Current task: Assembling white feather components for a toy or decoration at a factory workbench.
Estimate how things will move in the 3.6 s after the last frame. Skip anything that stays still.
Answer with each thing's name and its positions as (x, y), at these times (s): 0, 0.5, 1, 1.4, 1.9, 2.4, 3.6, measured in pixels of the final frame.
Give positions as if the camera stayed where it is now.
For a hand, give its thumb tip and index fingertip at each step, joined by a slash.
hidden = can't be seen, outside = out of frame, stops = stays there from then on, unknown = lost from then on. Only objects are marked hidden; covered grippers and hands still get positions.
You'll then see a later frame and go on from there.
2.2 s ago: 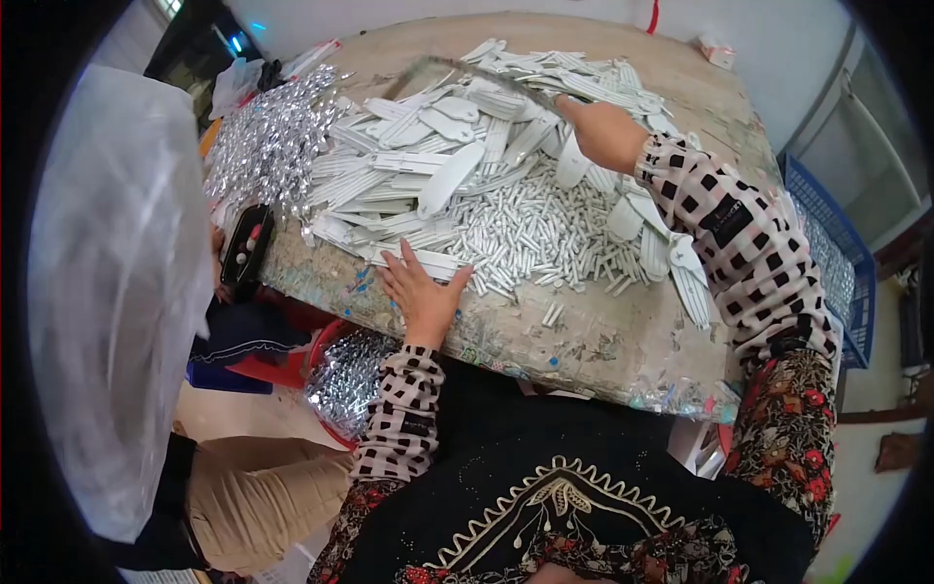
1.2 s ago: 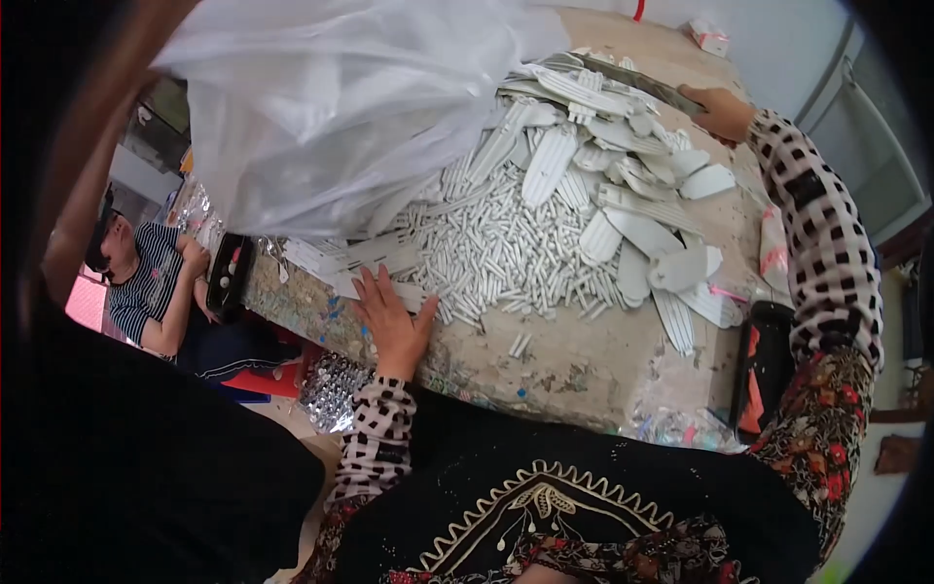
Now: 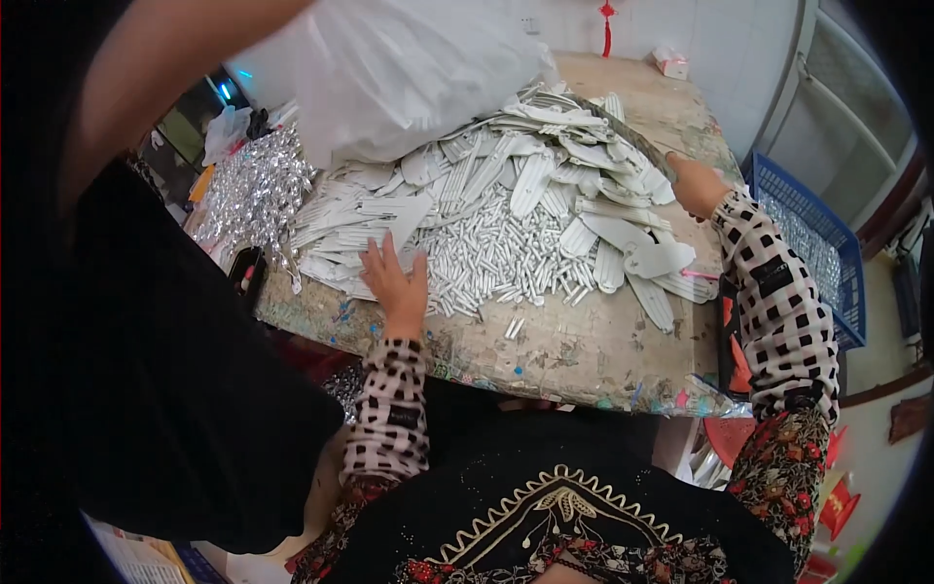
long L-shaped scraper stick: (619, 128) (632, 136) (643, 135) (652, 131) (647, 122) (653, 130) hidden
large translucent plastic bag: (416, 76) (416, 76) (416, 76) (416, 76) (416, 76) (416, 76) (775, 222)
left hand: (427, 260)/(388, 237) (453, 143)/(424, 109) (483, 178)/(459, 148) (483, 158)/(470, 142) (480, 245)/(465, 226) (457, 262)/(438, 244) (676, 253)/(639, 151)
right hand: (681, 181)/(670, 163) (688, 184)/(670, 163) (696, 190)/(686, 175) (703, 179)/(687, 160) (702, 186)/(681, 153) (697, 185)/(685, 166) (664, 217)/(659, 202)

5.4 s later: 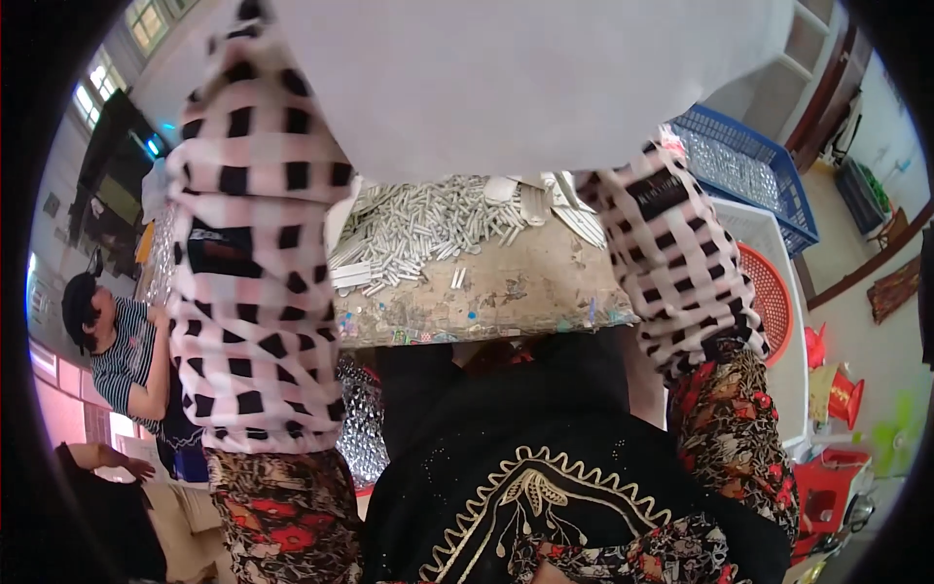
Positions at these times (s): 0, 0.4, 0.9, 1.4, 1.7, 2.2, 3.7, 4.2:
large translucent plastic bag: (511, 85) (542, 100) (383, 133) (429, 162) (401, 185) (448, 172) (799, 381) (775, 393)
right hand: (564, 104)/(573, 59) (297, 238)/(283, 182) (251, 305)/(237, 267) (360, 269)/(326, 260) (513, 221)/(456, 214) (734, 174)/(731, 172) (792, 394)/(799, 395) (764, 380)/(774, 396)

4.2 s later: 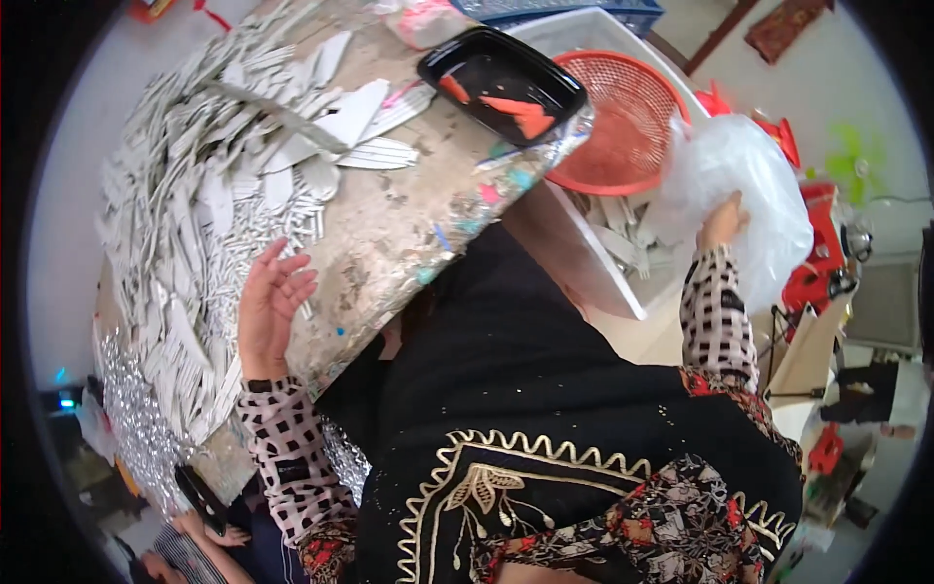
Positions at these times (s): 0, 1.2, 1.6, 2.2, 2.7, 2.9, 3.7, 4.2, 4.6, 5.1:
long L-shaped scraper stick: (270, 109) (270, 109) (245, 110) (339, 20) (330, 22) (327, 15) (292, 56) (287, 64) (273, 76) (294, 106)
large translucent plastic bag: (741, 197) (722, 226) stops
left hand: (271, 264)/(283, 242) (268, 391)/(265, 367) (273, 397)/(271, 379) (267, 399)/(267, 379) (268, 389)/(269, 370) (268, 391)/(269, 373) (277, 408)/(276, 391) (286, 431)/(284, 415) (281, 411)/(280, 395) (280, 393)/(279, 376)
right hand: (715, 186)/(738, 196) (342, 145)/(345, 114) (229, 194)/(239, 165) (330, 185)/(341, 129) (287, 112)/(308, 87) (294, 75)/(300, 72) (286, 130)/(296, 125) (331, 117)/(336, 103) (318, 113)/(324, 104) (300, 165)/(298, 158)

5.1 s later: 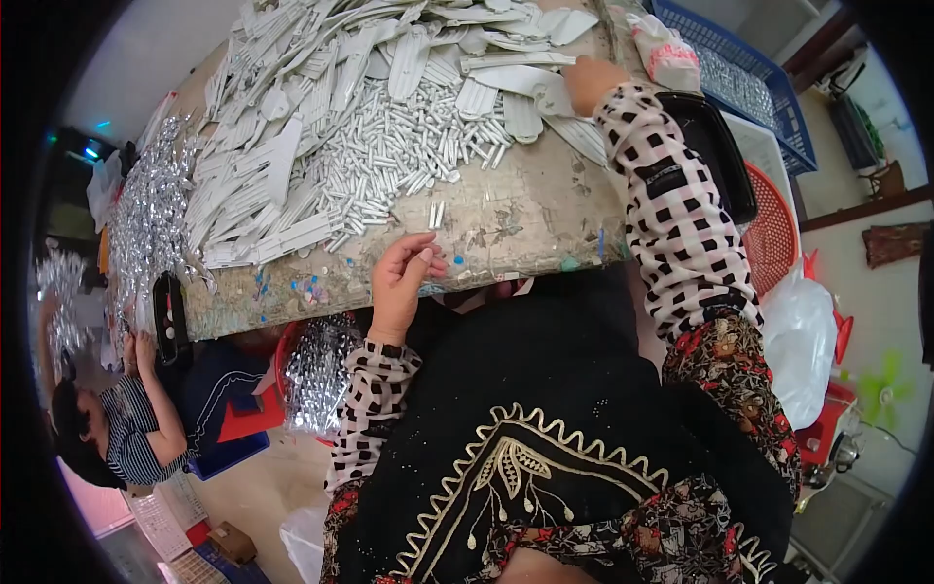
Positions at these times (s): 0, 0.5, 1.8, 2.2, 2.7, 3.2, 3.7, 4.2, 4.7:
white ribbed curved plastic piece: (518, 61) (475, 151) (484, 253) (419, 251) (446, 257) (408, 241) (407, 266) (410, 269) (417, 259)
white slotted plastic base piece: (289, 238) (289, 238) (278, 245) (404, 254) (383, 236) (393, 258) (406, 277) (407, 279) (421, 284)
left hand: (426, 251)/(433, 235) (416, 247)/(428, 233) (279, 267)/(272, 237) (363, 282)/(366, 241) (306, 241)/(322, 199) (319, 242)/(341, 204) (360, 268)/(370, 214) (367, 272)/(376, 220) (382, 259)/(396, 212)
right hand: (581, 85)/(577, 78) (500, 162)/(472, 117) (480, 265)/(472, 242) (430, 282)/(411, 242) (440, 281)/(425, 251) (421, 285)/(416, 219) (424, 312)/(407, 246) (428, 317)/(406, 250) (431, 311)/(418, 243)

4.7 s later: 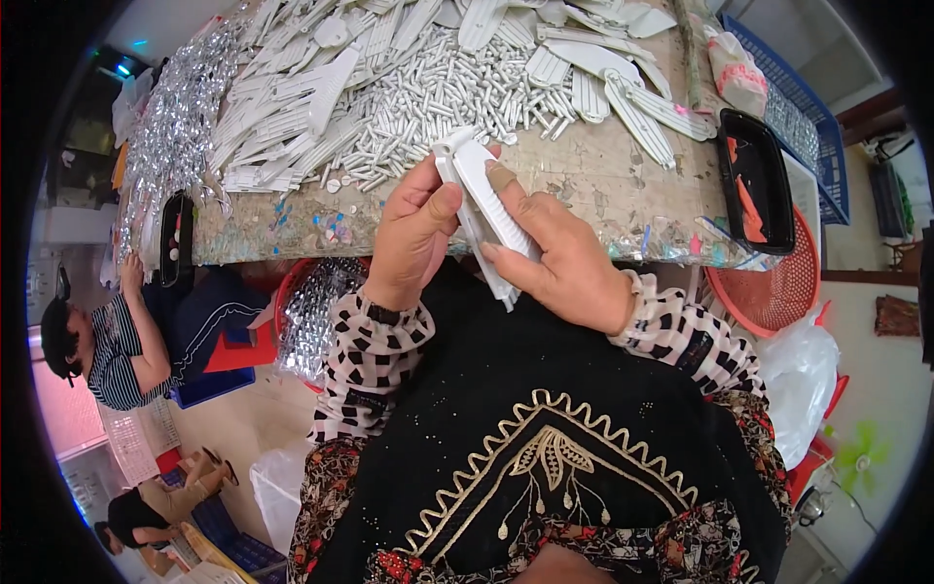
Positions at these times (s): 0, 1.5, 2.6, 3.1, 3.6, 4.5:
white ribbed curved plastic piece: (492, 197) (505, 270) (445, 255) (470, 236) stops
white slotted plastic base piece: (474, 231) (495, 263) (437, 249) (464, 231) stops
small white plastic pin: (474, 182) (474, 182) (484, 162) (486, 200) hidden hidden
left hand: (459, 186)/(476, 141) (510, 302)/(515, 280) (454, 264)/(442, 244) (463, 259)/(451, 238) (462, 261)/(450, 245) (460, 255)/(450, 235)
right hand: (497, 259)/(496, 179) (519, 265)/(518, 249) (503, 174)/(490, 158) (486, 186)/(487, 184) (482, 220)/(485, 212) (419, 169)/(440, 171)

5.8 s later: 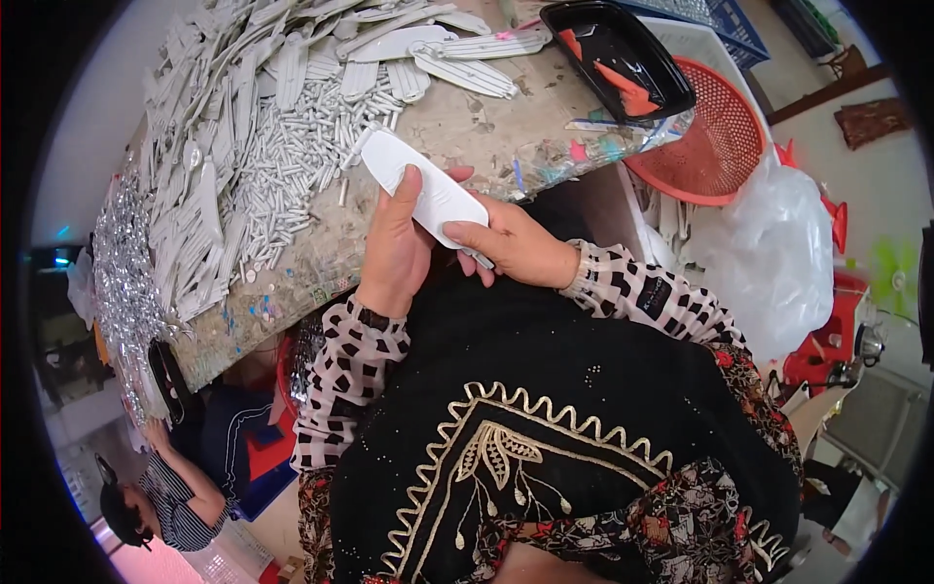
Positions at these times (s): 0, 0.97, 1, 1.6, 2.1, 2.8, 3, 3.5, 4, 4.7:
white ribbed curved plastic piece: (426, 190) (450, 171) (449, 172) (452, 214) (426, 190) (409, 186) (422, 183) (407, 195) (395, 215) (382, 225)
white slotted plastic base piece: (423, 197) (452, 179) (451, 179) (455, 221) (429, 197) (412, 192) (425, 189) (411, 201) (400, 220) (386, 230)
left hand: (402, 167)/(433, 161) (331, 288)/(348, 280) (332, 289)/(349, 282) (332, 328)/(350, 322) (319, 317)/(336, 311) (317, 313)/(330, 303) (324, 310)/(337, 302) (318, 315)/(331, 309) (315, 332)/(329, 327) (309, 340)/(323, 338)
right hand: (451, 226)/(442, 221) (462, 223)/(463, 215) (463, 225)/(464, 216) (467, 264)/(468, 252) (444, 245)/(447, 241) (427, 234)/(433, 229) (436, 234)/(442, 229) (420, 242)/(425, 236) (410, 259)/(418, 256) (398, 266)/(409, 264)

